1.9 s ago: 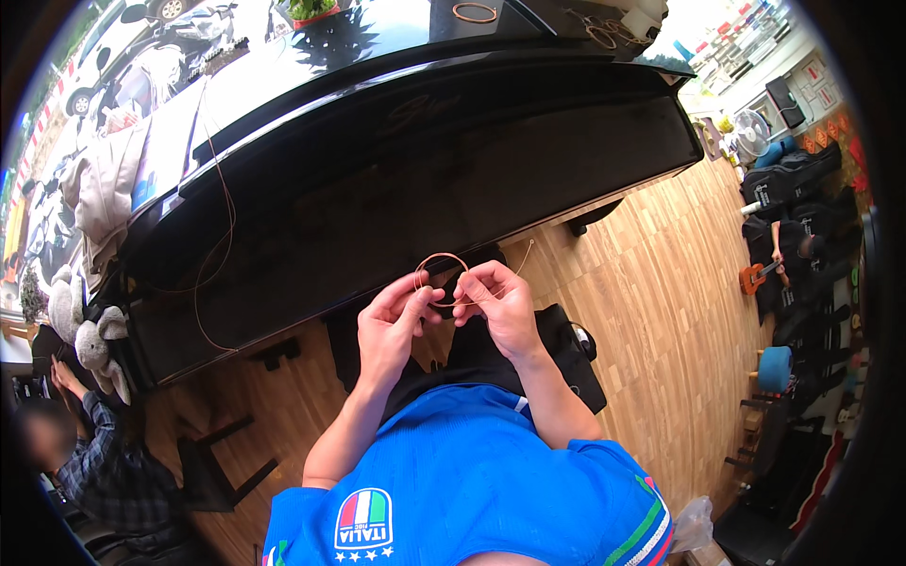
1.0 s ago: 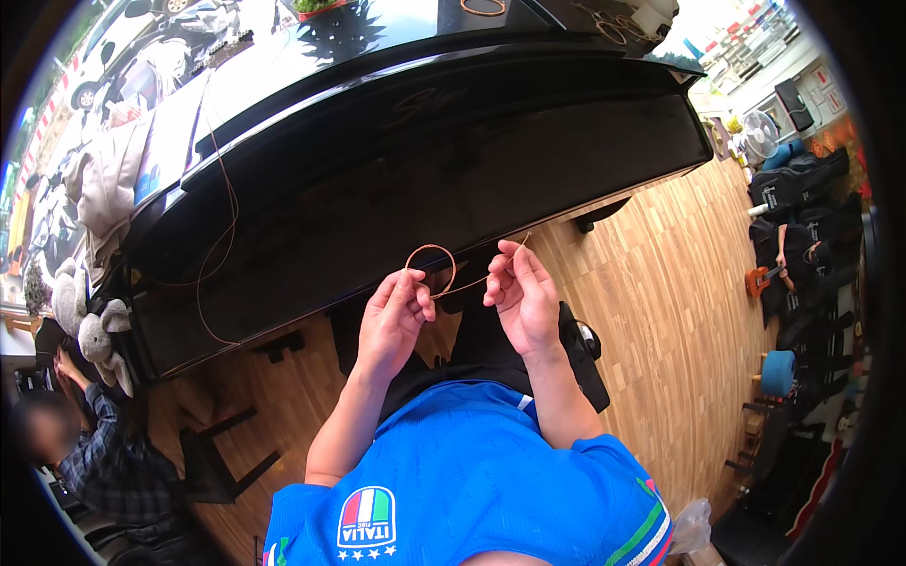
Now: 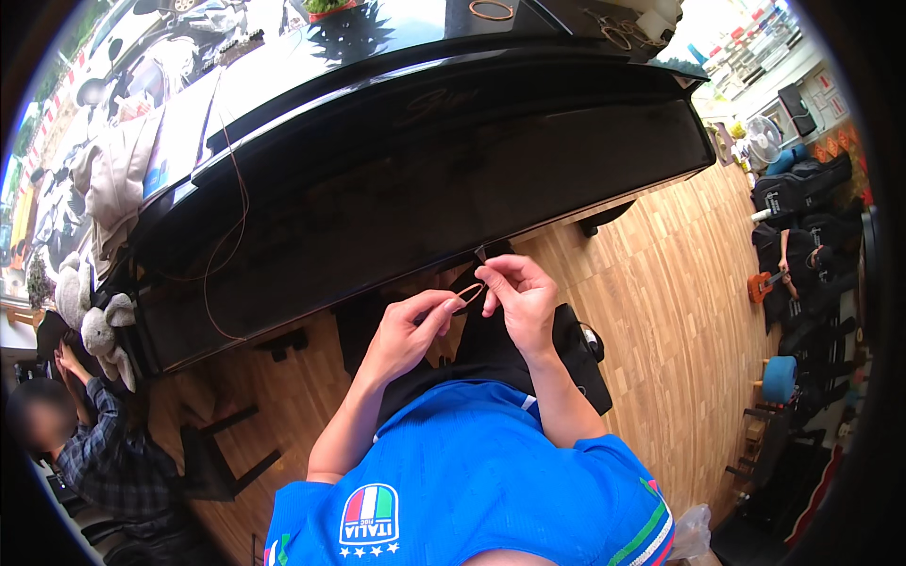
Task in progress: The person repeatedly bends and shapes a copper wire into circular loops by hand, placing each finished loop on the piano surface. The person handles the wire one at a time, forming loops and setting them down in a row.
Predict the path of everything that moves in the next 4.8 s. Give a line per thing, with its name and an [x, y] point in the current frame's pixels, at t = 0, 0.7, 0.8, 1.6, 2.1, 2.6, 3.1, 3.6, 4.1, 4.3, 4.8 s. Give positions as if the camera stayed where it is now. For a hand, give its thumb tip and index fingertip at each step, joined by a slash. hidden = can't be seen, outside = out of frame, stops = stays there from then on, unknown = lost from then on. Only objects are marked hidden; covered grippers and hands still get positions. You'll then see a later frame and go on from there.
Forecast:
copper wire: [469, 294] [459, 293] [458, 291] [455, 295] [438, 28] [453, 18] stops
copper wire: [235, 248] [235, 248] [235, 248] [235, 248] [235, 248] [235, 248] [235, 248] [268, 181] [282, 132] [238, 111] [215, 15]
left hand: [453, 304]/[460, 302] [446, 302]/[448, 289] [446, 300]/[446, 286] [443, 296]/[447, 283] [429, 21]/[420, 16] outside [220, 84]/[214, 80] [221, 87]/[216, 79] [208, 105]/[206, 88] [217, 96]/[215, 89] [225, 85]/[224, 90]
right hand: [483, 272]/[483, 264] [478, 286]/[469, 272] [477, 287]/[467, 274] [465, 292]/[462, 281] [509, 261]/[506, 246] [535, 274]/[535, 261] [393, 183]/[384, 166] [229, 99]/[242, 97] [243, 15]/[244, 21] outside unknown

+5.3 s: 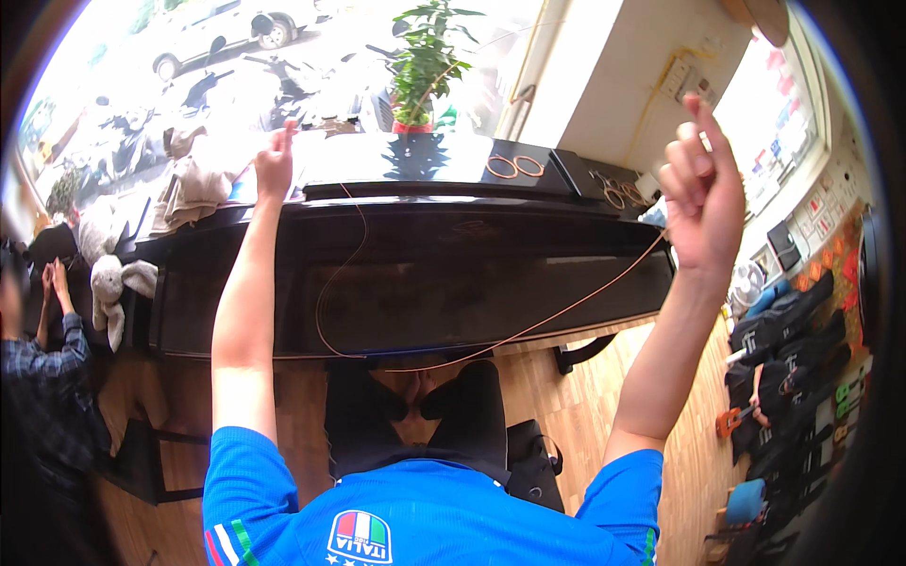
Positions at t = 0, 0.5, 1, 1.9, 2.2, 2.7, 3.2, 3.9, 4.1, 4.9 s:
copper wire: [609, 284] [550, 251] [375, 413] [430, 401] [438, 402] [474, 316] [456, 335] [467, 331] [499, 296] [465, 328]
left hand: [289, 125]/[290, 133] [461, 228]/[446, 187] [197, 375]/[213, 399] [444, 405]/[435, 398] [422, 395]/[417, 405] [422, 340]/[427, 354] [446, 372]/[446, 367] [421, 333]/[426, 335] [434, 346]/[439, 347] [436, 373]/[434, 367]
right hand: [710, 114]/[680, 93] [578, 267]/[565, 271] [592, 393]/[585, 401] [443, 401]/[440, 404] [473, 405]/[461, 419] [522, 313]/[519, 328] [452, 309]/[444, 311] [513, 321]/[507, 337] [547, 299]/[536, 300] [460, 320]/[448, 321]

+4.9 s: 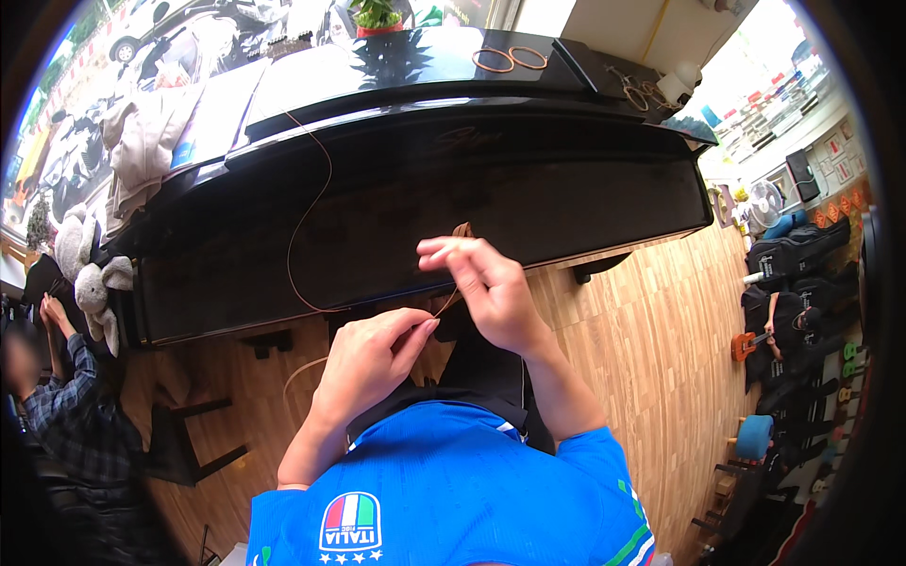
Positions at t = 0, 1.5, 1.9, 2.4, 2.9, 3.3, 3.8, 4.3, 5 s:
copper wire: [460, 269] [447, 354] [475, 288] [455, 299] [440, 316] [446, 306] [442, 304] [443, 317] [441, 313]
left hand: [429, 328]/[427, 319] [437, 338]/[445, 329] [428, 309]/[438, 311] [429, 342]/[425, 335] [427, 294]/[431, 301] [430, 284]/[441, 297] [416, 276]/[424, 307] [427, 283]/[429, 314] [411, 280]/[415, 313]
right hand: [451, 263]/[437, 263] [472, 356]/[463, 376] [528, 283]/[502, 298] [452, 322]/[446, 322] [461, 306]/[452, 330] [465, 285]/[451, 305] [489, 277]/[436, 293] [470, 323]/[448, 315] [545, 244]/[517, 229]

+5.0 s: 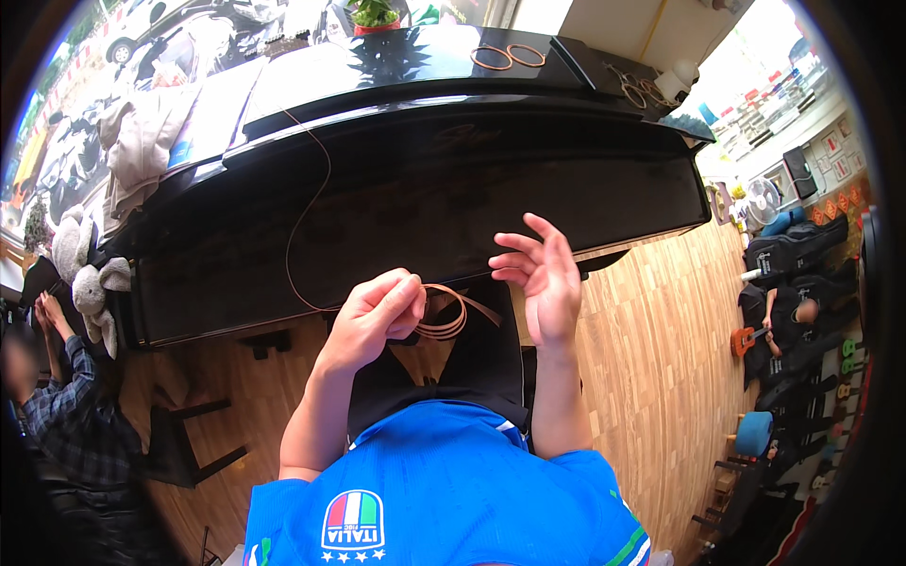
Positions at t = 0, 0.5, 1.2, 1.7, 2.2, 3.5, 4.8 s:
copper wire: [440, 311] [441, 320] [445, 293] [470, 296] [456, 289] [462, 253] [467, 71]
left hand: [410, 279]/[414, 312] [416, 272]/[418, 306] [428, 277]/[435, 299] [427, 297]/[443, 294] [427, 293]/[438, 273] [437, 271]/[441, 257] [335, 47]/[321, 51]
right hand: [543, 241]/[516, 227] [473, 331]/[446, 324] [452, 282]/[445, 269] [489, 282]/[478, 281] [474, 278]/[461, 278] [483, 259]/[471, 255] [481, 301]/[477, 294]

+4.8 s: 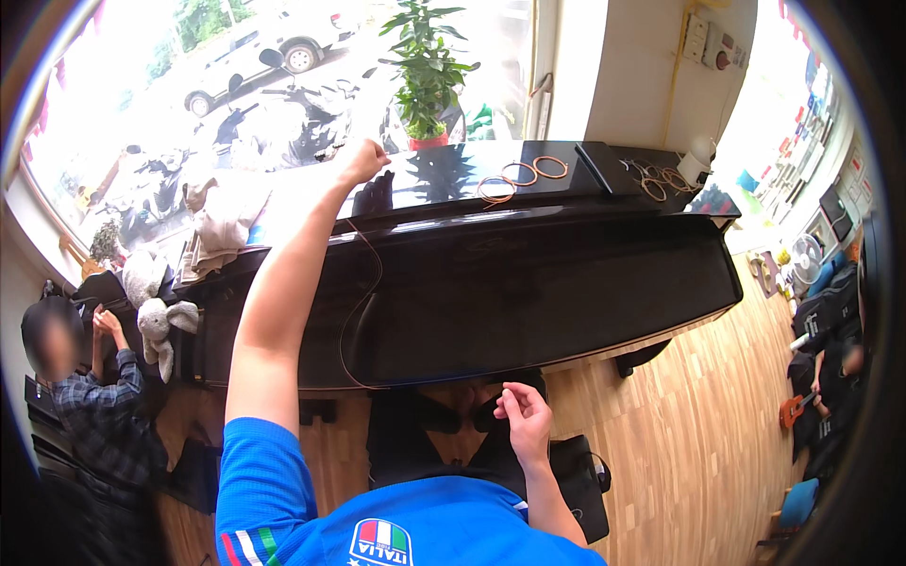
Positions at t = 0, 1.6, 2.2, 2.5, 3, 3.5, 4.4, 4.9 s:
copper wire: [368, 294] [437, 434] [472, 394] [472, 392] [478, 378] [490, 405] [455, 402] [461, 390]
left hand: [391, 157]/[380, 159] [465, 398]/[462, 380] [455, 399]/[458, 395] [450, 395]/[453, 392] [452, 386]/[459, 378] [481, 416]/[486, 405] [458, 394]/[457, 386] [453, 362]/[459, 372]
right hand: [506, 393]/[504, 387] [470, 384]/[464, 377] [499, 399]/[487, 419] [498, 401]/[489, 422] [513, 382]/[505, 406] [503, 379]/[486, 377] [466, 386]/[456, 405] [483, 368]/[453, 386]

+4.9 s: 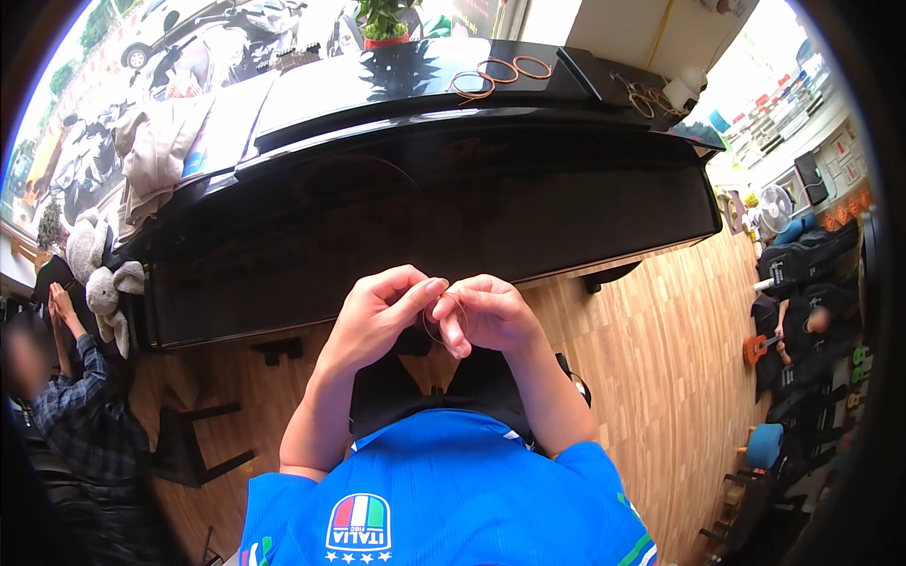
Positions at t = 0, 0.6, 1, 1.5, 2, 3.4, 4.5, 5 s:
copper wire: [442, 314] [463, 275] [489, 274] [447, 315] [496, 270] [435, 309] [426, 243] [415, 232]
left hand: [435, 283]/[442, 295] [424, 268]/[429, 267] [462, 329]/[466, 317] [432, 296]/[441, 310] [454, 324]/[454, 316] [438, 317]/[431, 287] [406, 225]/[412, 233] [402, 224]/[401, 228]
right hand: [470, 288]/[437, 312] [512, 261]/[501, 273] [479, 267]/[471, 249] [485, 304]/[464, 327] [479, 276]/[471, 258] [448, 316]/[446, 335] [429, 247]/[426, 232] [439, 243]/[434, 226]

